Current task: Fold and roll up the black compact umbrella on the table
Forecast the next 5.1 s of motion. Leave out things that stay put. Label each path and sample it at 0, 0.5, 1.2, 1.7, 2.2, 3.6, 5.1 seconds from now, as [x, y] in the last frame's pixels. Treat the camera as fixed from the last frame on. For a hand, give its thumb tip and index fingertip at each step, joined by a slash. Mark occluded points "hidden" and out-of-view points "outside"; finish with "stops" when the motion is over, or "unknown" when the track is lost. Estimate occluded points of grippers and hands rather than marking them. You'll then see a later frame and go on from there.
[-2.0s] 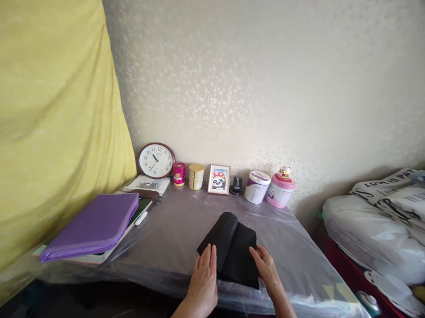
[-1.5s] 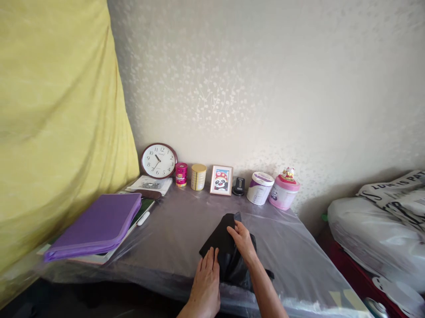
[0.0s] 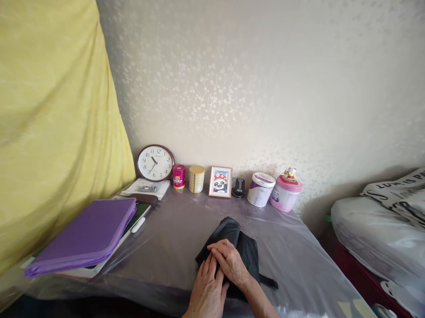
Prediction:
left hand: [218, 285]/[223, 260] [215, 284]/[220, 254] [219, 281]/[218, 254] [209, 298]/[214, 254] [206, 295]/[212, 254] [209, 290]/[209, 263] [211, 297]/[219, 253]
right hand: [215, 247]/[208, 248] [221, 230]/[215, 234] [258, 238]/[256, 239] [259, 255]/[256, 258] [259, 250]/[256, 253] [220, 231]/[219, 229] [243, 223]/[240, 223]

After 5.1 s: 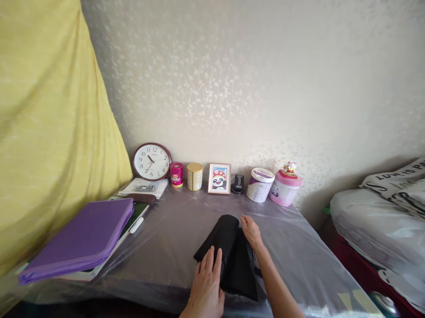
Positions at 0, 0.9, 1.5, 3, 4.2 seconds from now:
left hand: [212, 295]/[219, 251] [208, 289]/[212, 248] [207, 289]/[212, 248] [206, 287]/[205, 261] [200, 295]/[212, 250]
right hand: [243, 219]/[240, 219] [255, 243]/[251, 247] [251, 235]/[250, 240] [216, 226]/[214, 226] [228, 214]/[224, 212]

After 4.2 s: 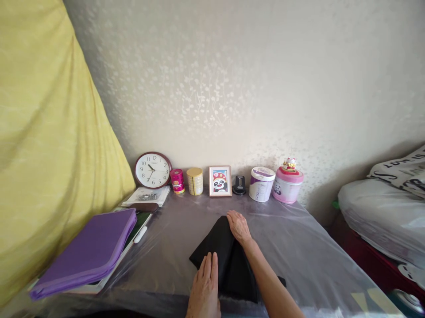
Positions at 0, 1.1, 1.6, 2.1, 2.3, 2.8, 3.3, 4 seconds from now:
black compact umbrella: [224, 256] [241, 268] [238, 258] [233, 255] [238, 258] [238, 258] [237, 259] [239, 261]
left hand: [204, 304]/[214, 256] [203, 311]/[197, 244] [206, 292]/[203, 250] [209, 292]/[209, 251] [210, 295]/[212, 252] [211, 300]/[215, 255] [212, 296]/[222, 259] [212, 307]/[219, 257]

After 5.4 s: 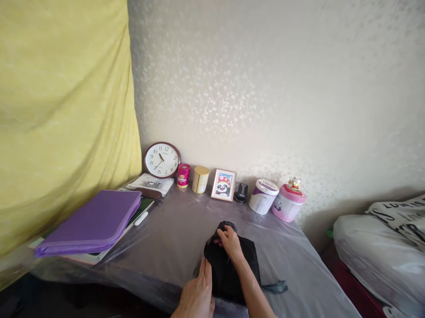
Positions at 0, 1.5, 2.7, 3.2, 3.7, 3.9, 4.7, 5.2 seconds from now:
left hand: [202, 301]/[208, 259] [200, 301]/[218, 258] [202, 302]/[214, 261] [200, 296]/[208, 263] [209, 298]/[224, 263] [204, 301]/[222, 262] [201, 297]/[214, 256] [201, 290]/[215, 255]
right hand: [219, 230]/[221, 227] [243, 224]/[239, 224] [226, 229]/[224, 230] [217, 233]/[218, 229] [209, 245]/[203, 246] [212, 248]/[205, 248] [226, 221]/[222, 223] [257, 253]/[253, 260]

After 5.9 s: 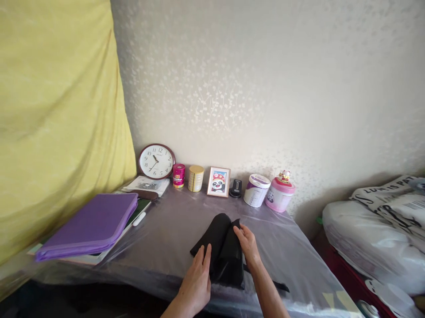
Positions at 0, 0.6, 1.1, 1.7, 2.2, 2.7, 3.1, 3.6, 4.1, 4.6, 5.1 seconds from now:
black compact umbrella: [221, 249] [220, 248] [219, 247] [219, 246] [219, 248] [220, 248] [226, 249] [231, 251] [226, 248] [228, 253] [228, 254]
left hand: [199, 280]/[208, 246] [199, 279]/[206, 254] [206, 278]/[217, 253] [200, 280]/[212, 246] [199, 281]/[211, 246] [195, 281]/[210, 244] [201, 270]/[207, 234] [204, 267]/[201, 230] [205, 276]/[204, 241] [203, 282]/[209, 243] [204, 285]/[205, 248]
right hand: [235, 226]/[235, 224] [211, 224]/[215, 220] [207, 229]/[204, 232] [212, 230]/[207, 232] [226, 214]/[223, 215] [234, 232]/[230, 230] [256, 237]/[250, 234] unknown

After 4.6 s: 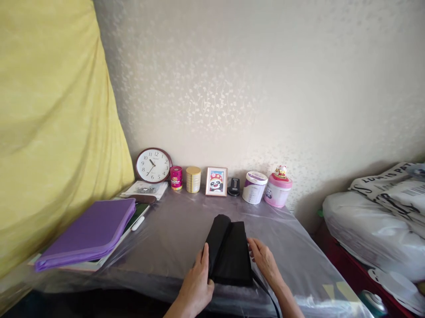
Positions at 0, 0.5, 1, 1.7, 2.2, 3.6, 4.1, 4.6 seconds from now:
left hand: [202, 281]/[206, 243] [203, 284]/[204, 248] [204, 287]/[204, 255] [207, 288]/[214, 255] [199, 291]/[212, 250] [203, 282]/[210, 246] stops
right hand: [250, 240]/[247, 246] [231, 230]/[231, 233] [211, 228]/[212, 224] [201, 240]/[198, 246] [212, 224]/[208, 229] unknown

